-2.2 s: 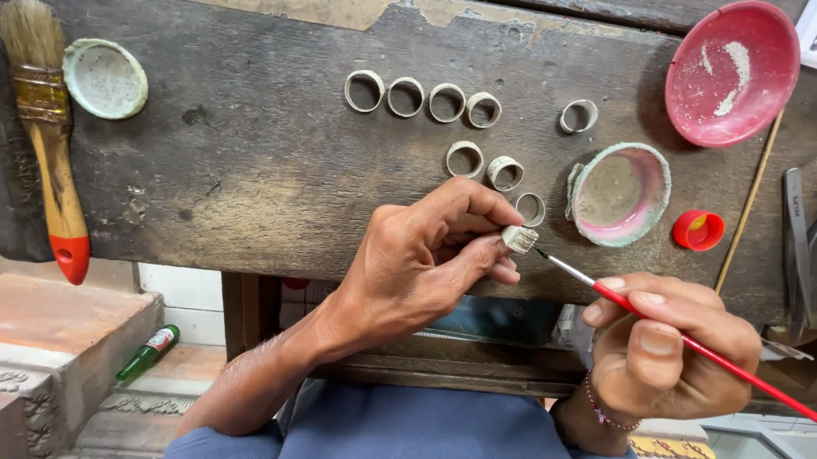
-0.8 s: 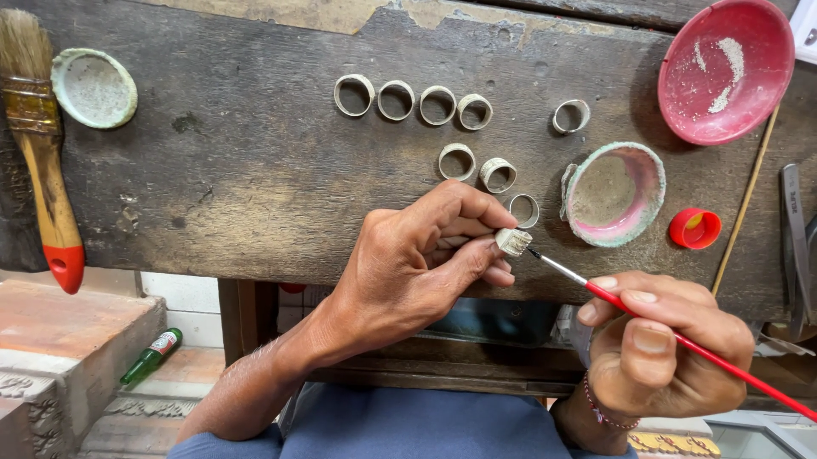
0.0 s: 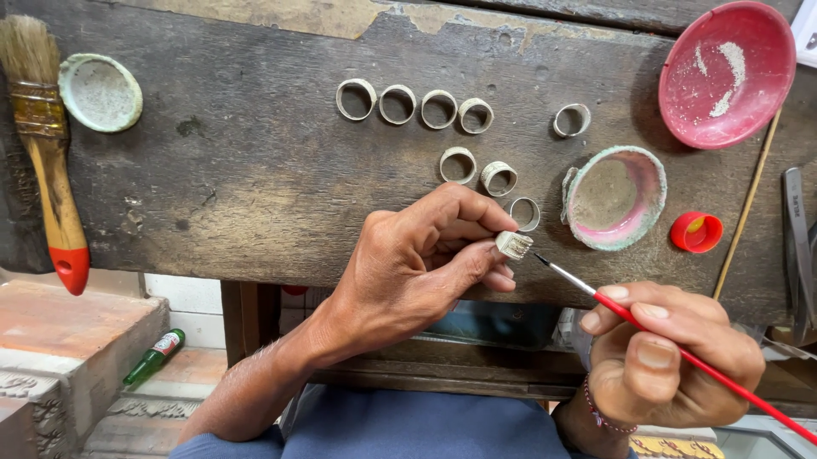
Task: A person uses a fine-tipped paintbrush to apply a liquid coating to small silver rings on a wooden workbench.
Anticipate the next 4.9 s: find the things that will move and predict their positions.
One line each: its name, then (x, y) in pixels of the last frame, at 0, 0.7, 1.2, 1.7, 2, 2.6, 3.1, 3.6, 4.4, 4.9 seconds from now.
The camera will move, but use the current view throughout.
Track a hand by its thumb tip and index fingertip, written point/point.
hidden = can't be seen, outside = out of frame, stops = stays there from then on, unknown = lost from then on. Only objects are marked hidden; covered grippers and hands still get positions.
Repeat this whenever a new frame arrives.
thin red-handled paintbrush: (680, 351) (723, 315) (719, 294) (715, 293) (720, 312) (677, 354) (674, 346) stops
right hand: (658, 332)/(654, 319) (697, 291)/(687, 278) (685, 261)/(677, 251) (677, 260)/(675, 250) (700, 294)/(689, 283) (651, 333)/(649, 316) (640, 321)/(640, 309) (647, 326)/(645, 311) (642, 321)/(641, 309) (642, 321)/(641, 309)

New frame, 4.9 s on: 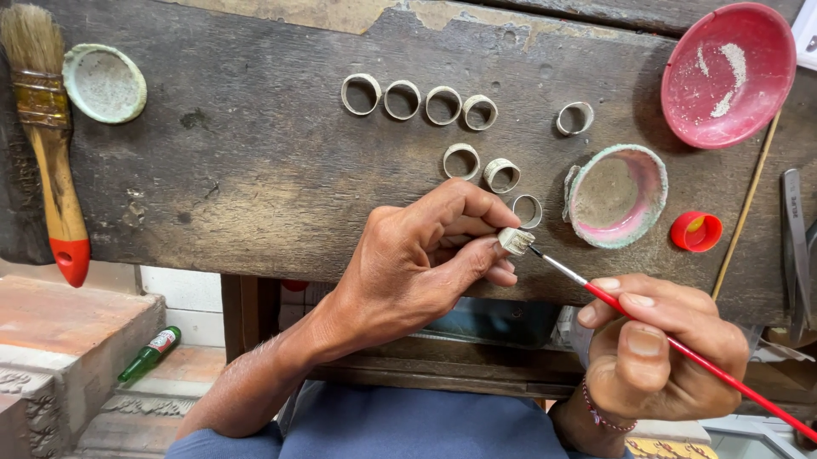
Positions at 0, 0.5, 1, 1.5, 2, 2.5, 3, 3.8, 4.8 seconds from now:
thin red-handled paintbrush: (675, 344) (677, 351) (676, 349) (675, 350) (673, 349) (699, 352) (694, 354) (677, 341) (686, 344)
left hand: (503, 244)/(510, 231) (505, 246)/(509, 234) (504, 250)/(511, 233) (503, 249)/(511, 233) (503, 249)/(510, 233) (508, 251)/(508, 235) (514, 254)/(508, 242) (511, 258)/(507, 244) (509, 259)/(514, 253)
right hand: (643, 319)/(643, 308) (651, 331)/(647, 313) (651, 327)/(645, 313) (650, 329)/(642, 312) (647, 328)/(642, 314) (686, 331)/(681, 320) (663, 330)/(664, 311) (645, 318)/(643, 304) (663, 323)/(656, 309)

